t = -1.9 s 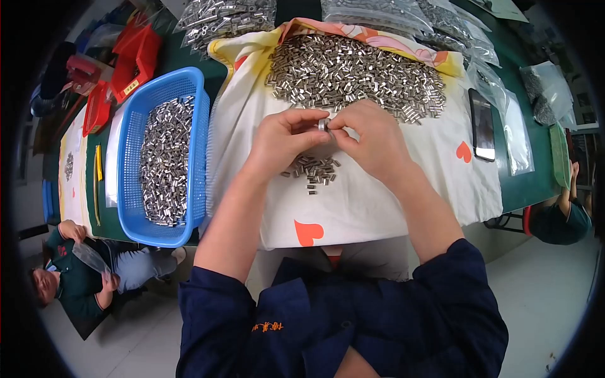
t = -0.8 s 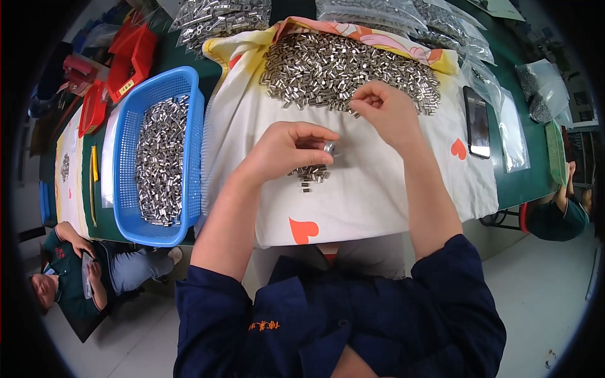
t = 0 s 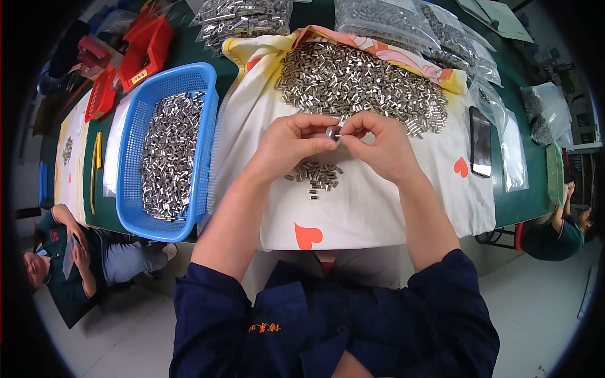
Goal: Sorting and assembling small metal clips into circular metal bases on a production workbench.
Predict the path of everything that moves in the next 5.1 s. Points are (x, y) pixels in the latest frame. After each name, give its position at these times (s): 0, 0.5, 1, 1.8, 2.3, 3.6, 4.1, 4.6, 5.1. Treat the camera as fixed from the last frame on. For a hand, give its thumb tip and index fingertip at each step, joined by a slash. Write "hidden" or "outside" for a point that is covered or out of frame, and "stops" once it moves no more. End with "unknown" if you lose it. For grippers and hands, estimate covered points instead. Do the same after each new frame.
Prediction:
round metal ring base: (333, 133) (333, 150) (337, 149) (330, 134) (339, 155) (339, 156) (333, 136) (330, 133) (328, 133)
small metal sleeve: hidden hidden hidden hidden hidden (362, 122) (350, 125) (336, 135) hidden
left hand: (330, 143)/(334, 122) (332, 160)/(339, 143) (337, 160)/(341, 144) (330, 144)/(333, 126) (336, 164)/(341, 146) (336, 161)/(340, 144) (331, 146)/(335, 128) (331, 142)/(333, 125) (329, 142)/(330, 126)
right hand: (347, 140)/(346, 134) (347, 151)/(350, 135) (370, 129)/(368, 125) (345, 140)/(346, 136) (379, 117)/(380, 114) (369, 122)/(368, 116) (361, 129)/(360, 125) (346, 140)/(345, 135) (343, 139)/(344, 137)

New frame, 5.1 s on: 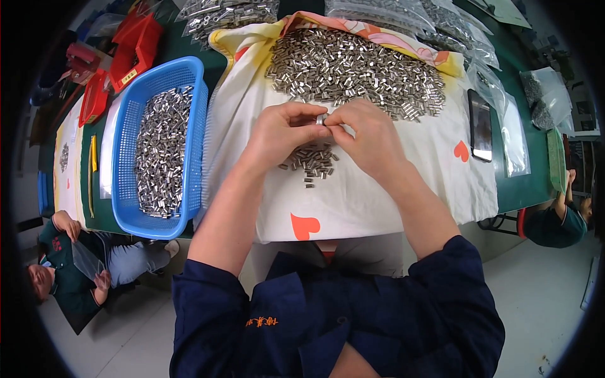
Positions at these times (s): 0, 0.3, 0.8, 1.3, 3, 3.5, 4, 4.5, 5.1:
round metal ring base: (321, 120) (330, 136) (331, 135) (323, 119) (332, 145) (322, 120) (323, 113) (325, 126) (336, 144)
left hand: (322, 129)/(323, 112) (328, 143)/(331, 125) (330, 148)/(335, 131) (322, 129)/(324, 109) (332, 156)/(337, 138) (318, 129)/(321, 112) (320, 123)/(323, 105) (325, 134)/(328, 116) (335, 155)/(341, 138)
right hand: (336, 125)/(338, 123) (349, 125)/(347, 118) (357, 111)/(355, 109) (339, 125)/(337, 120) (346, 124)/(345, 123) (340, 123)/(336, 119) (336, 122)/(337, 117) (338, 127)/(339, 122) (345, 113)/(343, 110)

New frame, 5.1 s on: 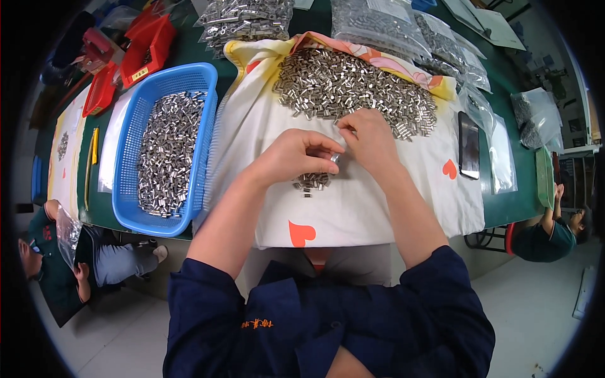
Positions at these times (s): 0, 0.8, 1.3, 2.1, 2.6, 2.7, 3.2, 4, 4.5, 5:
round metal ring base: (335, 158) (330, 139) (326, 132) (333, 152) (327, 136) (326, 133) (326, 137) (326, 133) (324, 132) (326, 143)
small metal sleeve: hidden hidden hidden hidden (334, 125) (330, 131) (330, 138) hidden hidden hidden
small metal sleeve: hidden hidden hidden hidden hidden hidden hidden (335, 129) (328, 134) (332, 146)
left hand: (334, 169)/(339, 153) (329, 148)/(333, 132) (324, 141)/(326, 124) (330, 163)/(336, 146) (325, 144)/(328, 127) (325, 141)/(327, 124) (328, 147)/(330, 131) (324, 141)/(327, 125) (322, 140)/(325, 124) (324, 150)/(328, 134)
right hand: (344, 130)/(343, 127) (352, 132)/(354, 132) (339, 138)/(337, 134) (343, 126)/(340, 120) (346, 130)/(342, 126) (342, 135)/(337, 130) (337, 139)/(340, 134) (344, 130)/(343, 127) (335, 139)/(336, 134) (337, 147)/(337, 141)

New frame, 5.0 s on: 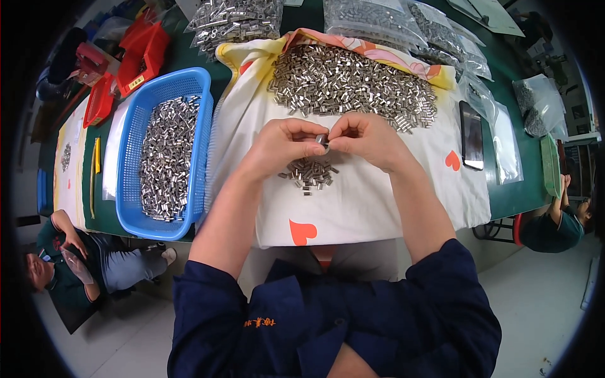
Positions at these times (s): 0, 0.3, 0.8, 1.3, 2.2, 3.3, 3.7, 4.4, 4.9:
round metal ring base: (322, 141) (318, 141) (313, 134) (310, 140) (315, 127) (411, 167) (409, 169) (377, 175) (372, 178)
small metal sleeve: (328, 144) (323, 142) (317, 137) hidden hidden hidden hidden hidden hidden
left hand: (320, 148)/(323, 132) (319, 149)/(321, 133) (313, 141)/(314, 126) (307, 149)/(312, 128) (308, 127)/(315, 116) (409, 167)/(413, 159) (404, 165)/(407, 158) (375, 173)/(378, 167) (369, 184)/(372, 174)
right hand: (333, 144)/(333, 139) (330, 146)/(328, 143) (326, 138)/(326, 133) (323, 147)/(325, 140) (323, 134)/(322, 128) (413, 163)/(406, 158) (413, 160)/(404, 158) (463, 116)/(460, 112) (486, 152)/(480, 139)

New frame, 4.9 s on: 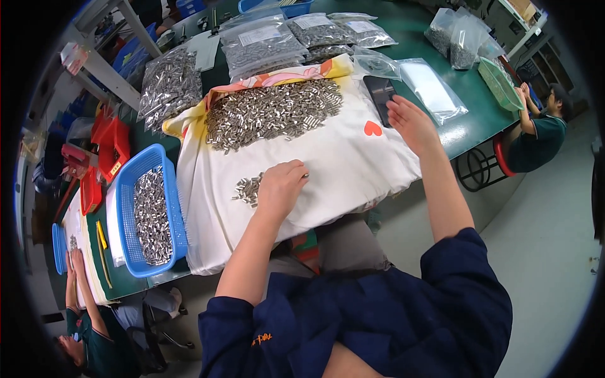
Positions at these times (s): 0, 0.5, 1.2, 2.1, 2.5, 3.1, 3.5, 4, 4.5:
left hand: (306, 181)/(304, 172) (353, 240)/(355, 228) (374, 293)/(373, 278) (324, 285)/(321, 280) (348, 269)/(352, 259) (346, 283)/(348, 246) (348, 264)/(347, 262) (375, 285)/(386, 258) (377, 281)/(378, 260)
right hand: (402, 105)/(395, 99) (426, 235)/(421, 237) (398, 239)/(390, 247) (415, 265)/(396, 279) (421, 275)/(400, 282) (430, 265)/(403, 275) (426, 268)/(400, 276) (427, 269)/(400, 277) (418, 270)/(398, 282)

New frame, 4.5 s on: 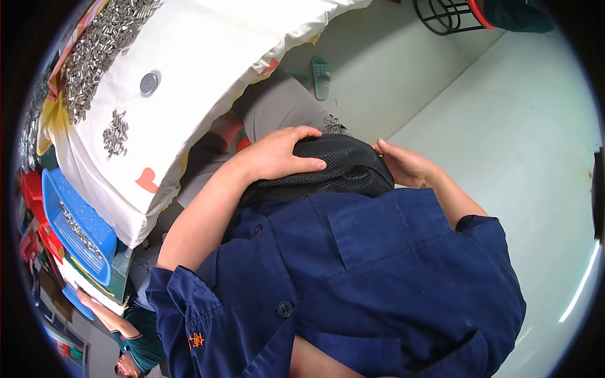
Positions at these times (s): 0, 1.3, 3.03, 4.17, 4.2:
left hand: (320, 166)/(317, 133) (280, 170)/(274, 168) (236, 236)/(240, 226) (172, 87)/(166, 69) (173, 85)/(168, 67)
right hand: (379, 137)/(357, 154) (373, 152)/(373, 149) (310, 166)/(303, 163) (154, 46)/(151, 40) (149, 44)/(147, 38)

